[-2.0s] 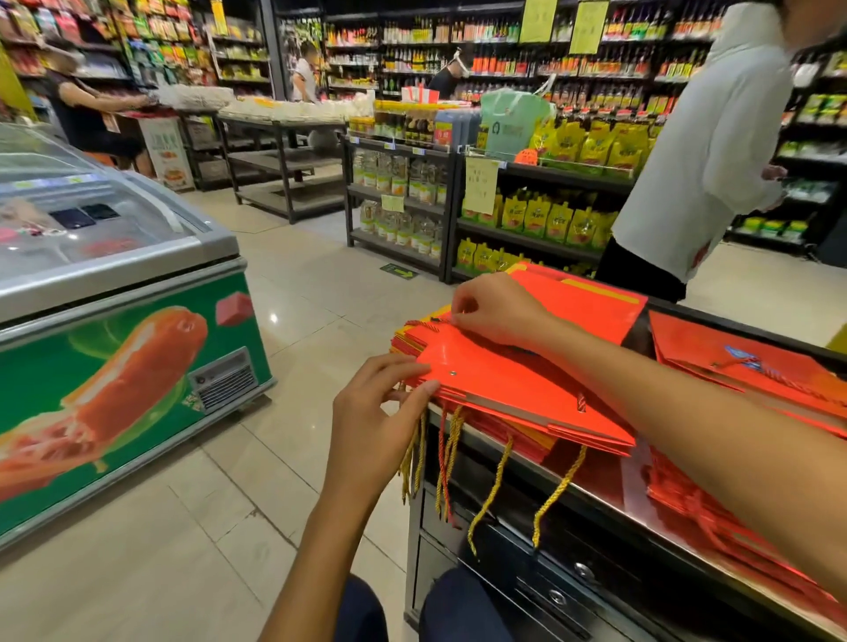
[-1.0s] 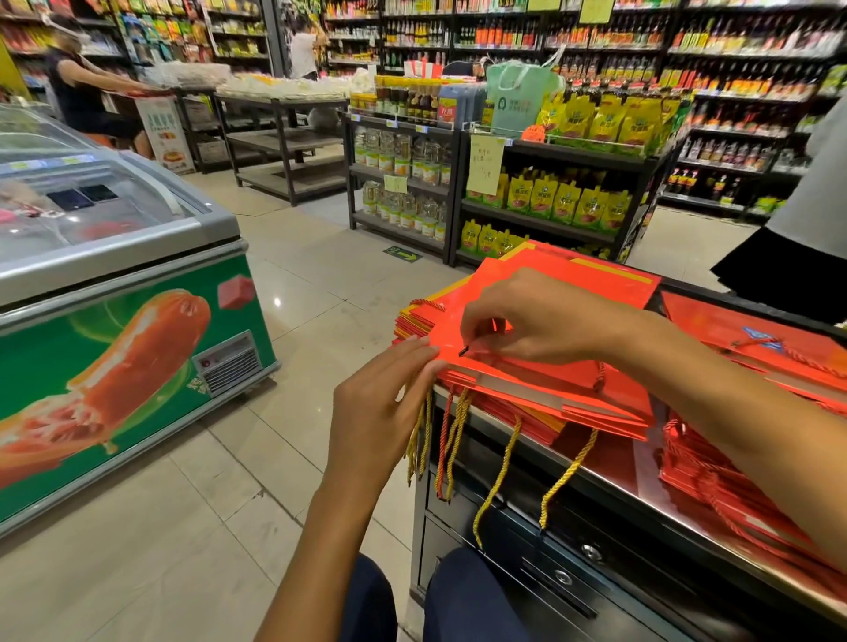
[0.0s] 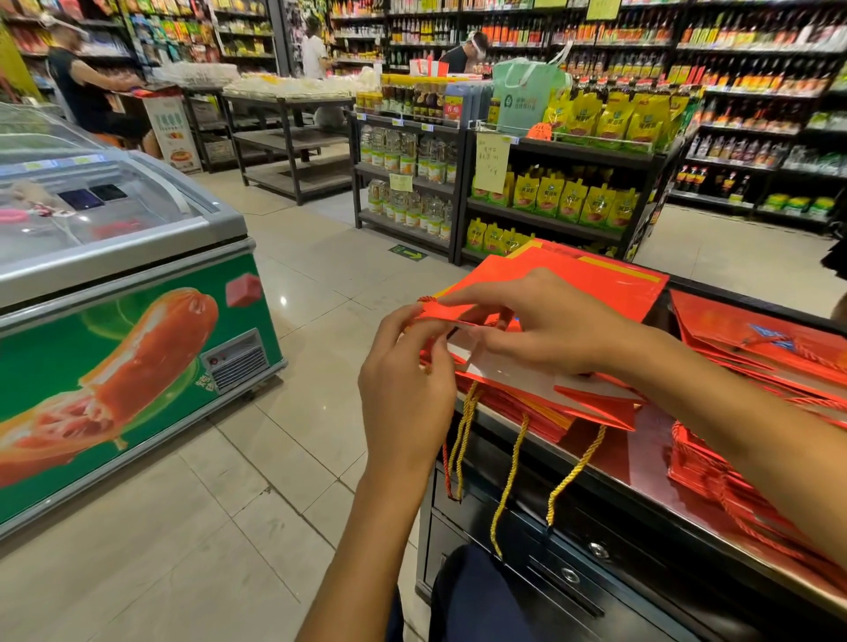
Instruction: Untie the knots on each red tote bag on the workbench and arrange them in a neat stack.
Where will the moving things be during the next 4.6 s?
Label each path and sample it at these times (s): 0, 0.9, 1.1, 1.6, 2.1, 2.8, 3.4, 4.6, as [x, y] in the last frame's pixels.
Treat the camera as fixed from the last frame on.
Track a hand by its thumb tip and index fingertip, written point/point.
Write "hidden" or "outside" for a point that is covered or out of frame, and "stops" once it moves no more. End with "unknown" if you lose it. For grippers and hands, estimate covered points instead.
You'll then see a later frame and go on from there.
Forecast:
red paper tote bag with blue logo: [536, 338] [531, 344] [531, 343] [534, 340] [481, 250] [515, 325] [516, 331] [510, 334]
left hand: [438, 337]/[448, 321] [414, 337]/[411, 342] [437, 328]/[429, 330] [423, 341]/[445, 360] [466, 240]/[467, 192] [488, 372]/[479, 359] [439, 389]/[439, 371] [431, 376]/[436, 365]
right hand: [462, 331]/[438, 297] [489, 349]/[475, 335] [484, 335]/[484, 332] [515, 334]/[508, 302] [551, 209]/[535, 202] [520, 329]/[514, 318] [561, 333]/[557, 335] [461, 349]/[453, 351]

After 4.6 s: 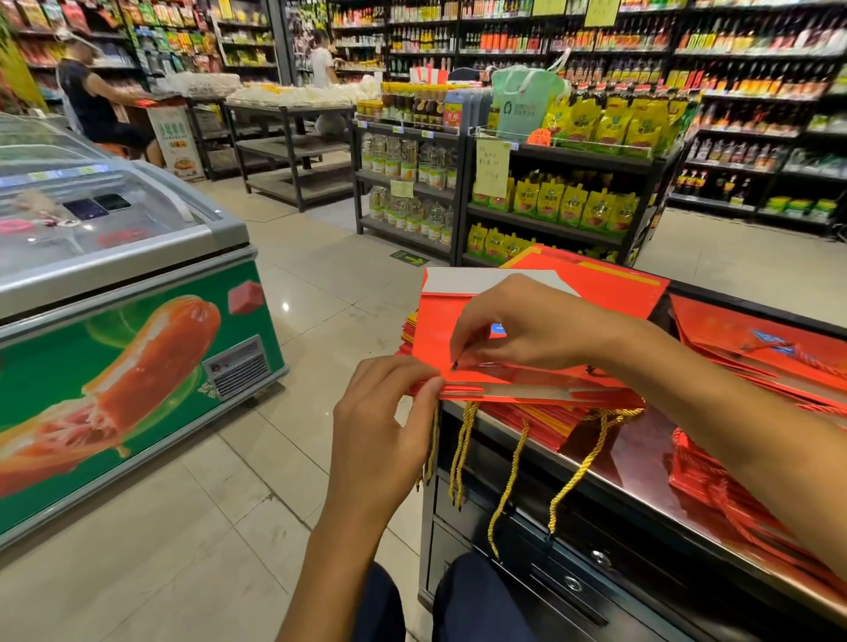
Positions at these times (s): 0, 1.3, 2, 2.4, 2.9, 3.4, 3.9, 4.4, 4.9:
red paper tote bag with blue logo: [510, 342] [505, 332] [514, 333] [520, 337] [515, 347] [514, 347] [520, 335] [802, 287] [777, 359]
left hand: [431, 384]/[436, 373] [424, 355]/[425, 343] [433, 331]/[444, 327] [432, 349]/[437, 342] [418, 334]/[417, 341] [413, 323]/[417, 348] [449, 299]/[427, 322] [684, 272]/[660, 287] [737, 364]/[710, 382]
right hand: [461, 357]/[453, 359] [458, 349]/[418, 320] [451, 323]/[412, 269] [450, 337]/[426, 317] [469, 334]/[464, 336] [541, 292]/[548, 294] [584, 304]/[608, 319] outside [762, 370]/[759, 378]

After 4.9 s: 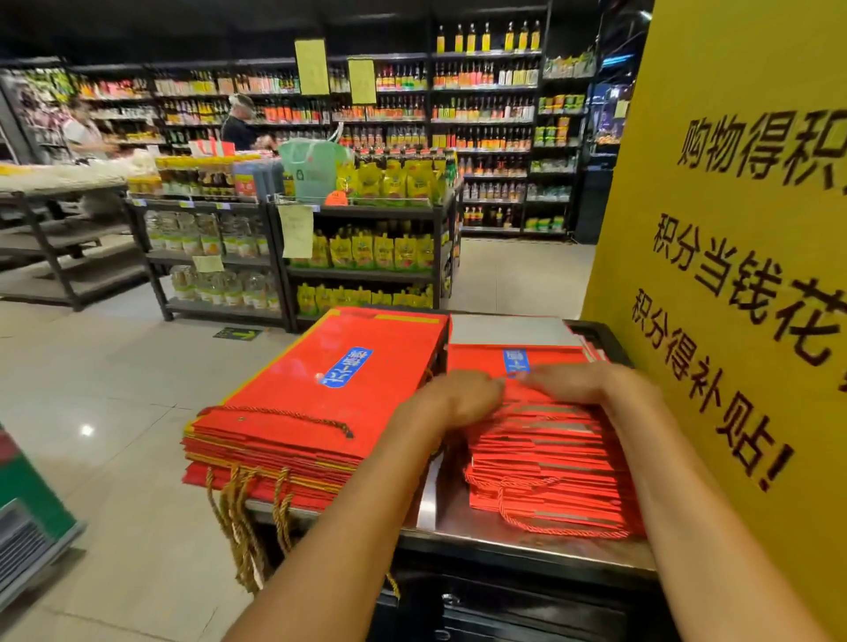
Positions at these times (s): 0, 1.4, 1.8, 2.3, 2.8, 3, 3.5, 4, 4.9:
red paper tote bag with blue logo: [337, 375] [289, 417] [277, 426] [277, 433] [264, 447] [265, 450] [262, 451] [264, 450] [218, 473]
left hand: [493, 377]/[485, 395] [243, 453]/[244, 437] [221, 500]/[237, 473] [228, 508]/[238, 482] [232, 487]/[233, 473] [232, 487]/[232, 473] [228, 486]/[230, 470] [225, 489]/[229, 471] [196, 459]/[177, 442]
right hand: [513, 374]/[518, 378] [344, 426]/[331, 430] [246, 426]/[253, 403] [244, 450]/[235, 449] [274, 428]/[259, 432] [284, 433]/[252, 437] [265, 449]/[265, 450] [267, 447]/[262, 454] [235, 452]/[233, 458]

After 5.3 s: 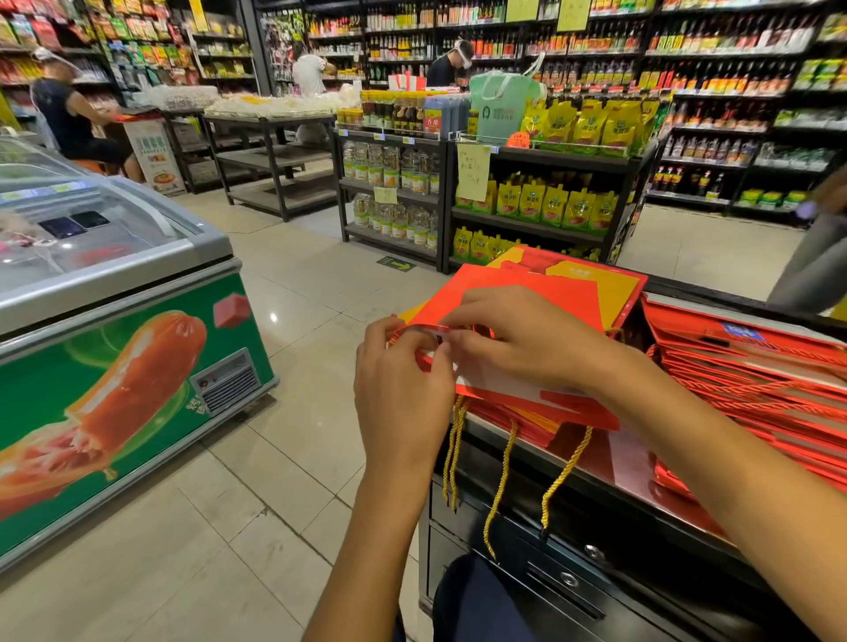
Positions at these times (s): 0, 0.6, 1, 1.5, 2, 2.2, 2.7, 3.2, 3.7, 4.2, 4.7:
red paper tote bag with blue logo: [516, 340] [513, 343] [514, 346] [513, 345] [468, 260] [491, 242] [497, 345] stops
left hand: [441, 339]/[441, 340] [431, 355]/[432, 350] [422, 348]/[417, 347] [404, 349]/[436, 386] [419, 244]/[425, 213] [490, 270]/[513, 203] [544, 410]/[522, 390] [414, 400]/[413, 381] [419, 404]/[421, 391] [421, 397]/[420, 375] [419, 394]/[419, 374]
right hand: [450, 331]/[447, 343] [448, 338]/[442, 342] [475, 329]/[474, 333] [491, 348]/[491, 318] [522, 230]/[510, 216] [604, 169]/[581, 187] [499, 353]/[486, 343] [475, 358]/[473, 360] [428, 359]/[424, 340] [446, 365]/[446, 367] [447, 358]/[440, 369]

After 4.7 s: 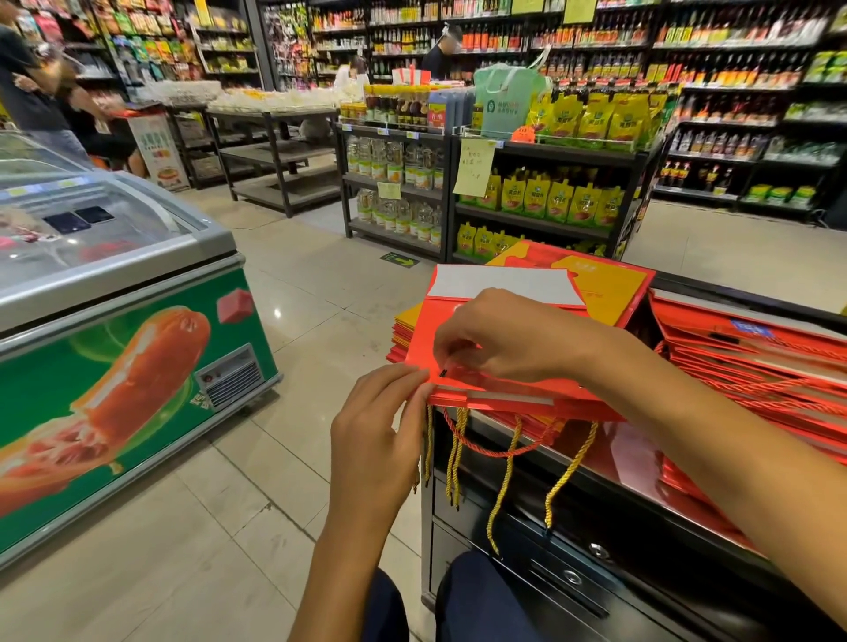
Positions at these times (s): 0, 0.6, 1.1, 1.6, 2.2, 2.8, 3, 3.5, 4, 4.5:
red paper tote bag with blue logo: [510, 340] [503, 337] [503, 340] [504, 341] [503, 345] [498, 344] [503, 345] [612, 237] [790, 326] [788, 354]
left hand: [423, 390]/[423, 371] [417, 353]/[409, 336] [431, 331]/[427, 329] [418, 344]/[423, 335] [418, 357]/[407, 341] [406, 309]/[400, 334] [441, 319]/[425, 343] [521, 222]/[502, 256] [691, 312]/[662, 315] [744, 363]/[717, 387]
right hand: [452, 354]/[444, 365] [446, 350]/[438, 346] [436, 325]/[427, 334] [438, 338]/[423, 325] [460, 320]/[458, 327] [540, 297]/[553, 298] [551, 321]/[571, 321] [666, 210]/[682, 247] [821, 316]/outside [771, 369]/[781, 400]

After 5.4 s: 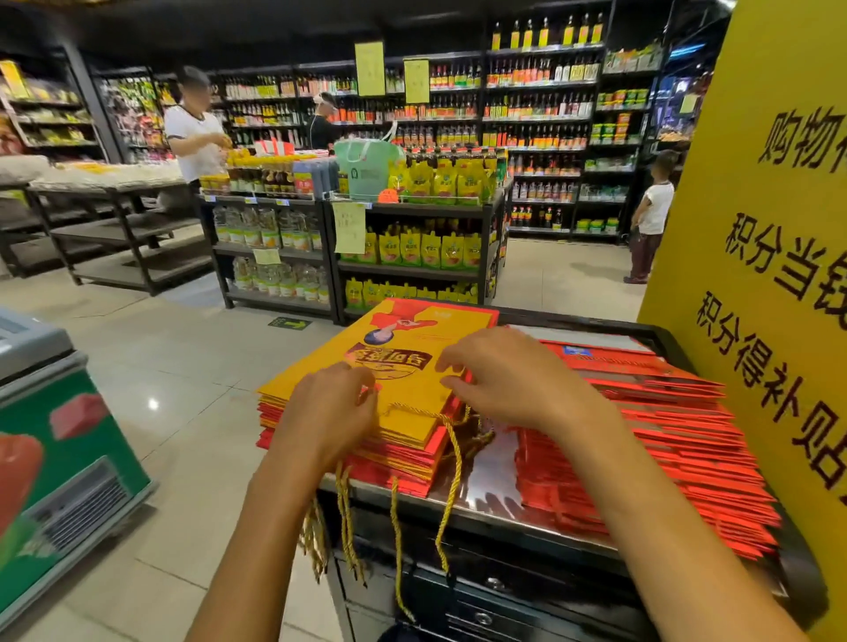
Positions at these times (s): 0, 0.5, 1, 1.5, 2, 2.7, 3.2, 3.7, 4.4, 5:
yellow printed paper tote bag: [384, 363] [360, 389] [354, 402] [351, 404] [343, 404] [346, 406] [338, 410] [343, 411] [348, 413] [336, 413]
left hand: [372, 387]/[371, 394] [346, 438]/[352, 425] [330, 485]/[345, 455] [315, 486]/[338, 453] [253, 472]/[252, 429] [260, 454]/[262, 433] [269, 461]/[267, 439] [282, 465]/[283, 448] [283, 466]/[284, 449] [264, 444]/[255, 424]
right hand: [442, 378]/[434, 366] [407, 412]/[384, 390] [375, 376]/[354, 359] [362, 373]/[327, 351] [419, 411]/[429, 385] [360, 338]/[361, 342] [365, 424]/[330, 399] [336, 438]/[333, 440] [305, 433]/[306, 436] [297, 436]/[281, 426]

